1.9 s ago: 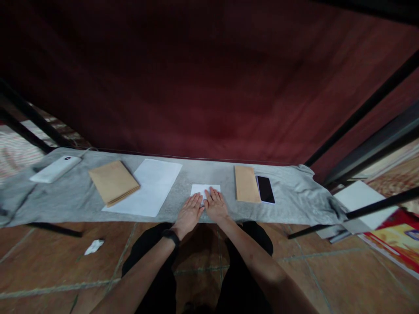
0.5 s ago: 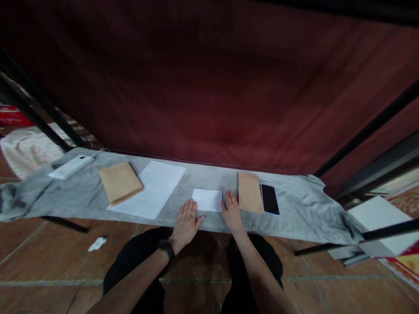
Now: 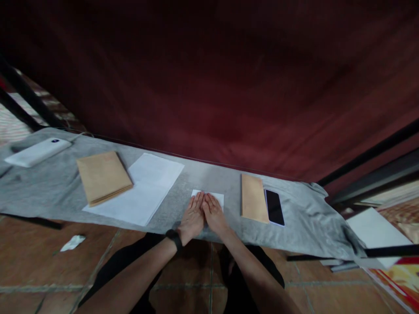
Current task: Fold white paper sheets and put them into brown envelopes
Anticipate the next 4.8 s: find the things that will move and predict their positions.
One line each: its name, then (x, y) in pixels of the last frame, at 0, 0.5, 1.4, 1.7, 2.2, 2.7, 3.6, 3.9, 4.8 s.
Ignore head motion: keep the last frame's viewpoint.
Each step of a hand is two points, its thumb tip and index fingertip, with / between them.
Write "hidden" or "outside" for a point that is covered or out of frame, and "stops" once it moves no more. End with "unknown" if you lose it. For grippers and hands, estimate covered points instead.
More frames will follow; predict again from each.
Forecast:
left hand: (203, 213)/(207, 198) (204, 209)/(206, 196) (203, 209)/(202, 195) (201, 208)/(201, 196) (199, 204)/(196, 192) (196, 199)/(193, 184) (197, 197)/(201, 194) (208, 211)/(210, 200) (200, 207)/(197, 193)
right hand: (205, 204)/(203, 195) (210, 207)/(212, 196) (215, 207)/(217, 195) (206, 211)/(206, 200) (217, 206)/(218, 195) (223, 199)/(217, 197) (214, 219)/(209, 218) (215, 213)/(209, 211) (223, 206)/(223, 200)

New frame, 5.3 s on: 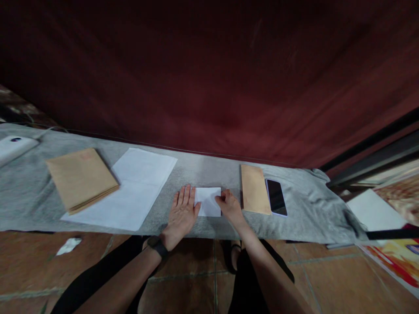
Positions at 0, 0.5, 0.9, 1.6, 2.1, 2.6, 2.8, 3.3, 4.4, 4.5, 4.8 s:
left hand: (198, 203)/(194, 188) (200, 204)/(196, 190) (210, 211)/(209, 196) (201, 209)/(203, 194) (194, 206)/(191, 192) (206, 212)/(207, 197) (207, 213)/(208, 198) (206, 213)/(207, 199) (203, 211)/(200, 194) (202, 210)/(198, 193) (198, 207)/(192, 190)
right hand: (219, 197)/(219, 197) (221, 196)/(220, 190) (222, 195)/(221, 187) (205, 206)/(206, 193) (212, 206)/(216, 192) (214, 207)/(218, 193) (217, 206)/(219, 192) (209, 205)/(207, 193) (211, 204)/(211, 192) (212, 204)/(213, 191) (216, 201)/(218, 189)

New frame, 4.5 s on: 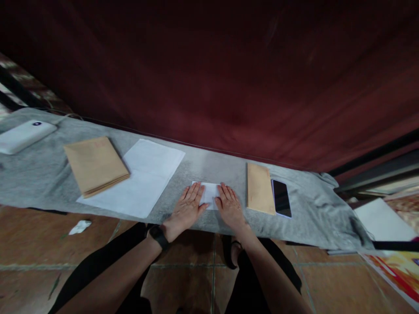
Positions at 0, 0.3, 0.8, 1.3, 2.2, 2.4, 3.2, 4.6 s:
folded white paper: (209, 194) (210, 196) (210, 196) (211, 195) (210, 185) stops
left hand: (207, 204)/(203, 188) (203, 201)/(198, 185) (202, 200)/(197, 185) (203, 200)/(199, 184) (207, 193)/(207, 179) (211, 193)/(209, 180) (214, 199)/(214, 186) (206, 195)/(206, 182)
right hand: (217, 199)/(218, 187) (221, 197)/(223, 185) (223, 194)/(226, 186) (223, 193)/(221, 193) (219, 184)/(217, 185) (220, 185)/(217, 184) (220, 185)/(221, 176) (210, 192)/(211, 181)

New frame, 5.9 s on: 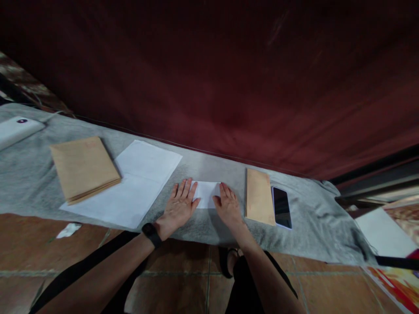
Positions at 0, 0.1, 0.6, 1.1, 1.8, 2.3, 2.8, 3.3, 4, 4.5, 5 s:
left hand: (198, 199)/(196, 184) (198, 199)/(196, 184) (198, 199)/(196, 184) (206, 204)/(207, 189) (200, 203)/(206, 190) (201, 201)/(203, 187) (202, 202)/(203, 187) (204, 203)/(203, 187) (202, 203)/(202, 187) (194, 200)/(194, 186) (143, 172)/(131, 161)
right hand: (216, 198)/(220, 186) (219, 196)/(221, 185) (223, 196)/(222, 187) (223, 197)/(222, 187) (201, 199)/(203, 186) (207, 200)/(209, 187) (212, 200)/(216, 186) (218, 200)/(221, 187) (206, 197)/(206, 185) (204, 200)/(205, 187) (204, 200)/(205, 188)

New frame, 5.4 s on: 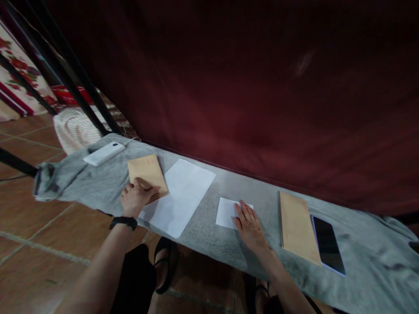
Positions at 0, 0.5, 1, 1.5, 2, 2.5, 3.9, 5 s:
brown envelope: (147, 176) (143, 171) (164, 168) (212, 186) (200, 178) (207, 182) (231, 194) (225, 213)
left hand: (158, 187)/(137, 181) (148, 183)/(125, 175) (167, 174)/(164, 172) (217, 198)/(212, 193) (209, 192)/(203, 187) (215, 195)/(210, 189) (233, 224)/(243, 201) (231, 234)/(240, 201)
right hand: (235, 219)/(236, 206) (236, 219)/(236, 206) (236, 219)/(236, 206) (236, 219)/(236, 205) (236, 218)/(236, 205) (234, 209)/(232, 201) (252, 208)/(248, 201) (252, 221)/(245, 215)

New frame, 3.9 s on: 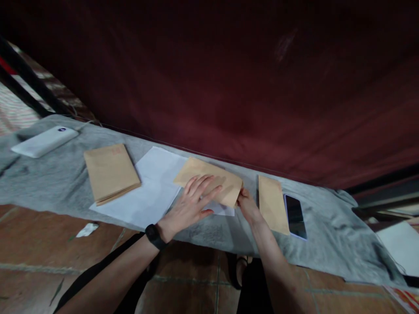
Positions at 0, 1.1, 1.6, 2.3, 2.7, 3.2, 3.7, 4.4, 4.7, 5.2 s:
folded white paper: (221, 209) (221, 209) (221, 209) (221, 209) (221, 209) (221, 209) (221, 209) (219, 199) stops
brown envelope: (209, 181) (204, 200) (205, 197) (209, 204) (208, 208) (210, 210) (207, 205) (180, 191) stops
left hand: (213, 210)/(221, 188) (211, 220)/(220, 188) (210, 212)/(215, 183) (212, 220)/(224, 195) (210, 222)/(227, 201) (209, 228)/(224, 199) (207, 216)/(222, 193) (180, 205)/(188, 176) stops
right hand: (231, 193)/(228, 187) (232, 205)/(225, 200) (243, 189)/(242, 189) (225, 210)/(221, 208) unknown

